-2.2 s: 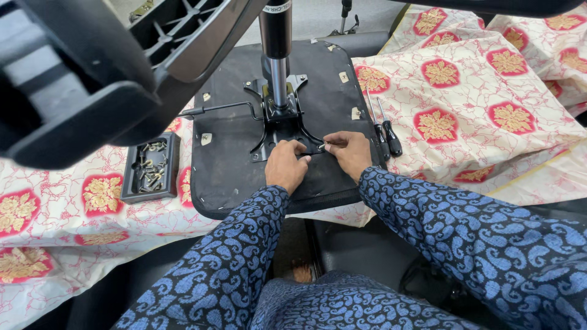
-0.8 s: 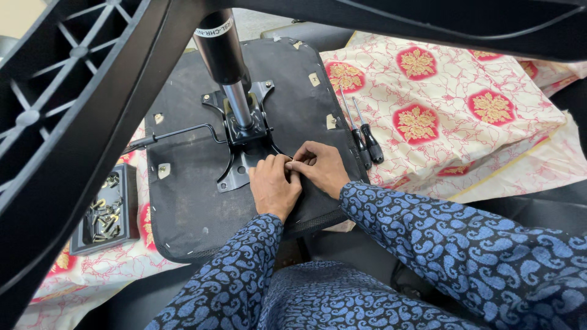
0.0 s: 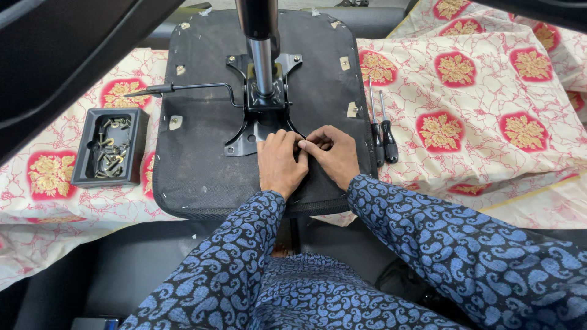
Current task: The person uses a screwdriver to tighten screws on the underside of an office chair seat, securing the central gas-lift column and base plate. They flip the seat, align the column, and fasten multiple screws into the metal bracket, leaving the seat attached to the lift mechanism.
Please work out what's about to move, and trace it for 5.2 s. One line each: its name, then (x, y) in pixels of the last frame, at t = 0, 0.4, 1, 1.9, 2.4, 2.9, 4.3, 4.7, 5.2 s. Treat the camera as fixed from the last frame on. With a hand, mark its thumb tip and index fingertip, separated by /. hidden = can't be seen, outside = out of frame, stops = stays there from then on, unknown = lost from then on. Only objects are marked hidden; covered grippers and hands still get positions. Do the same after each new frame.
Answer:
black-handled screwdriver: (387, 131) (384, 125) (401, 120) (356, 109) (344, 114) (343, 110) (321, 110) (316, 108) (322, 106)
right hand: (302, 143)/(308, 141) (371, 126)/(377, 120) (398, 124)/(412, 126) (358, 87)/(387, 47) (343, 91)/(365, 53) (350, 86)/(375, 49) (316, 86)/(322, 58) (323, 86)/(323, 50) (333, 89)/(334, 52)

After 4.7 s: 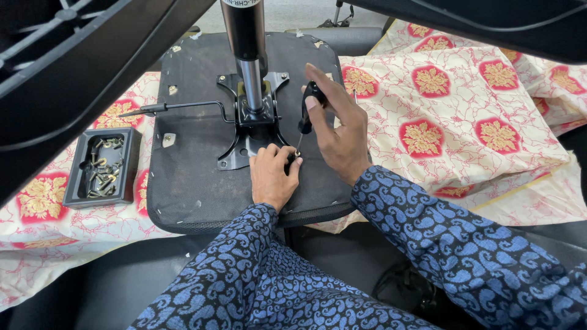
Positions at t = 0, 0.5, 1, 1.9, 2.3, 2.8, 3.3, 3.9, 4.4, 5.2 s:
right hand: (311, 101)/(310, 69) (321, 103)/(320, 70) (320, 106)/(319, 72) (309, 104)/(301, 78) (302, 100)/(303, 82) (303, 108)/(298, 81) (314, 111)/(315, 77) (310, 98)/(306, 68) (315, 101)/(308, 72) (313, 98)/(308, 74)

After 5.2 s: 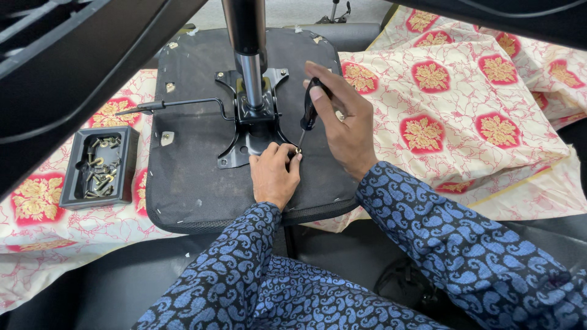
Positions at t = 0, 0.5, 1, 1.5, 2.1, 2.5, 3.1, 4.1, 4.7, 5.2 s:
right hand: (315, 93)/(310, 69) (324, 92)/(320, 61) (320, 95)/(313, 64) (324, 89)/(316, 66) (320, 95)/(320, 67) (313, 100)/(317, 73) (312, 96)/(311, 77) (320, 82)/(314, 53) (324, 80)/(311, 53) (312, 88)/(312, 70)

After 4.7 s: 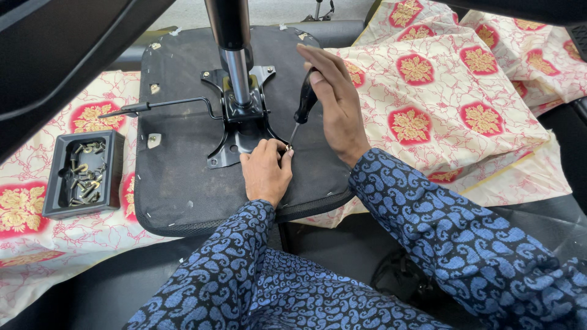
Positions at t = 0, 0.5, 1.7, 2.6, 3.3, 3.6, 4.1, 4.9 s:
right hand: (315, 75)/(300, 48) (303, 83)/(303, 65) (299, 85)/(301, 63) (313, 86)/(312, 53) (315, 79)/(310, 50) (302, 86)/(298, 52) (313, 83)/(314, 46) (301, 88)/(299, 61)

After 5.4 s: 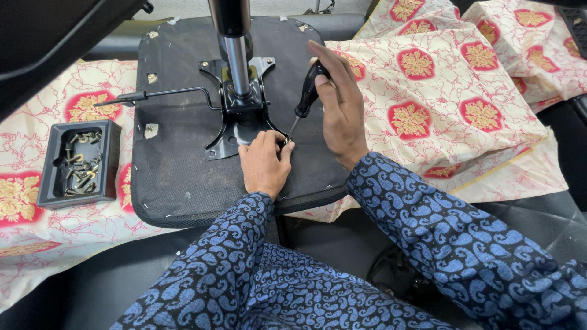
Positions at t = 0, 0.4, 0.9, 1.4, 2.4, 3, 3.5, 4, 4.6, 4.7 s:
left hand: (291, 145)/(283, 142) (291, 145)/(282, 141) (291, 145)/(281, 140) (292, 147)/(281, 141) (292, 147)/(280, 142) (292, 147)/(282, 141) (292, 151)/(287, 139) (265, 167)/(244, 142) stops
right hand: (321, 79)/(312, 49) (303, 82)/(306, 62) (296, 79)/(295, 57) (316, 73)/(312, 39) (302, 78)/(302, 65) (308, 76)/(307, 56) (313, 79)/(308, 56) (311, 89)/(302, 62) (315, 85)/(309, 62) (309, 83)/(305, 65)

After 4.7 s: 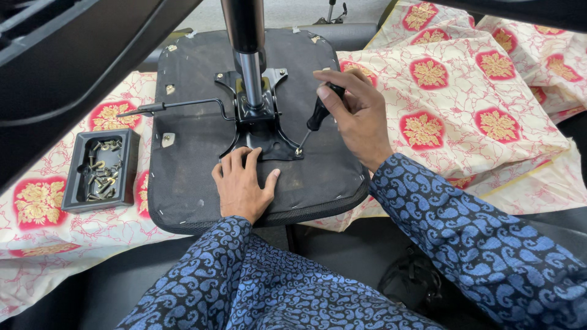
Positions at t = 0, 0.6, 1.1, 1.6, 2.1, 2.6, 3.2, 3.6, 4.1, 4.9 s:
left hand: (276, 173)/(257, 150) (292, 157)/(272, 139) (320, 129)/(307, 119) (326, 130)/(305, 117) (318, 143)/(305, 122) (307, 144)/(301, 138) (290, 164)/(272, 134) (286, 176)/(268, 146) (286, 176)/(273, 148) (287, 175)/(274, 147)
right hand: (320, 92)/(316, 75) (321, 91)/(317, 68) (326, 98)/(322, 59) (309, 101)/(311, 74) (311, 104)/(310, 74) (312, 104)/(308, 68) (310, 109)/(309, 78) (316, 96)/(309, 72) (339, 106)/(349, 72) (332, 98)/(338, 82)

